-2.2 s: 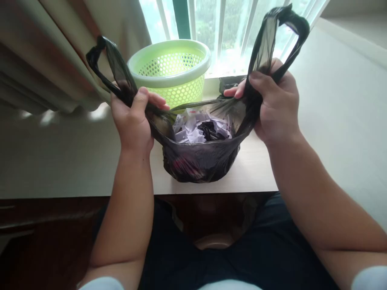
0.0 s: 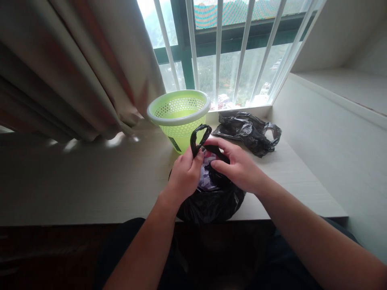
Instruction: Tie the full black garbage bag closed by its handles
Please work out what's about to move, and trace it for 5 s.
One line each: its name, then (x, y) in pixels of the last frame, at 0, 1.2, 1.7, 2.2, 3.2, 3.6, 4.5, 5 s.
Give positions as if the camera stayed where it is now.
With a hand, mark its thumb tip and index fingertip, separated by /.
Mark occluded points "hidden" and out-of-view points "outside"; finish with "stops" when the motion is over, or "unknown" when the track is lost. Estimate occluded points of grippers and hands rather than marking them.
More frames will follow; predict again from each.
right hand: (209, 162)/(201, 146) (207, 154)/(204, 156) (210, 151)/(209, 151) (210, 153)/(207, 147) (210, 148)/(202, 151) (211, 146)/(203, 151) stops

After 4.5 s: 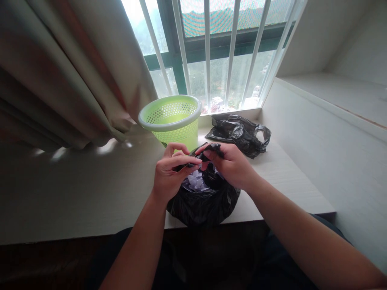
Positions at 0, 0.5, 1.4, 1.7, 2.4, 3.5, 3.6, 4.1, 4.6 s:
left hand: (199, 166)/(200, 161) (200, 166)/(201, 160) (203, 166)/(203, 161) (204, 166)/(204, 161) (205, 168)/(205, 161) (203, 169)/(204, 167) (203, 169)/(201, 168) (202, 164)/(203, 158) (196, 163)/(202, 158)

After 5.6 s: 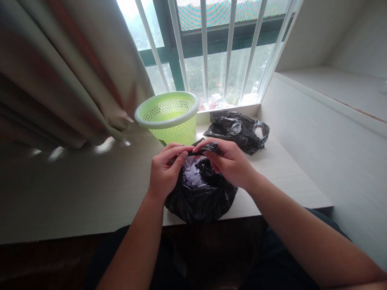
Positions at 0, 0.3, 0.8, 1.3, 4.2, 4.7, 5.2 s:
full black garbage bag: (200, 187) (200, 187) (199, 187) (199, 185) (198, 183) (198, 182) (194, 178)
left hand: (188, 152)/(194, 148) (189, 154)/(192, 149) (186, 152)/(188, 147) (182, 150)/(185, 146) (173, 148)/(172, 144) stops

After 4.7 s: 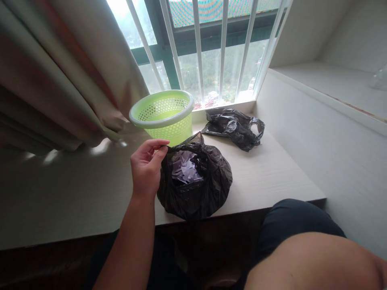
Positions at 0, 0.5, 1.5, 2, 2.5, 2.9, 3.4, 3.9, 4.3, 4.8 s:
left hand: (168, 147)/(167, 143) (169, 148)/(168, 143) (169, 147)/(169, 145) (167, 147)/(166, 142) (167, 147)/(165, 142) (169, 147)/(167, 143) (175, 149)/(174, 145) (169, 148)/(169, 144) (166, 147)/(163, 142) (161, 147)/(159, 142)

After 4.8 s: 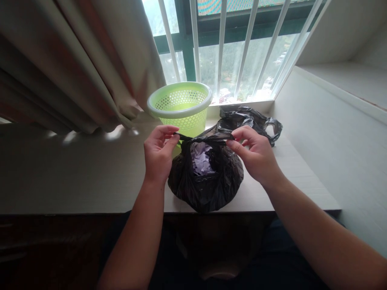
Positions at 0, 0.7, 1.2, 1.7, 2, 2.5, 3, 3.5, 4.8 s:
left hand: (179, 135)/(177, 130) (175, 135)/(172, 129) (172, 135)/(172, 130) (171, 135)/(171, 131) (170, 135)/(171, 131) (172, 139)/(175, 134) (172, 141)/(173, 135) (172, 141)/(171, 135) (181, 147)/(171, 159)
right hand: (226, 141)/(228, 143) (228, 143)/(230, 143) (228, 142)/(231, 144) (229, 143)/(231, 145) (230, 144)/(232, 145) (230, 145)/(233, 146) (230, 146)/(233, 148) (231, 144)/(233, 146) (239, 143)/(245, 152)

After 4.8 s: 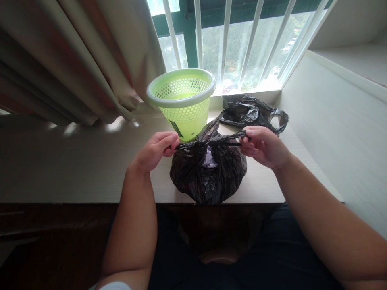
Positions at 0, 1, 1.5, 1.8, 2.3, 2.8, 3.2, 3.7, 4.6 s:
left hand: (182, 137)/(172, 150) (184, 141)/(171, 148) (186, 146)/(175, 150) (185, 145)/(173, 149) (183, 146)/(173, 152) (183, 149)/(172, 154) (183, 148)/(169, 154) (181, 151)/(168, 157) (178, 149)/(163, 160)
right hand: (244, 132)/(249, 142) (237, 141)/(250, 143) (239, 143)/(252, 143) (240, 143)/(252, 144) (238, 141)/(254, 144) (239, 140)/(256, 143) (237, 137)/(257, 142) (238, 138)/(259, 140) (242, 138)/(266, 141)

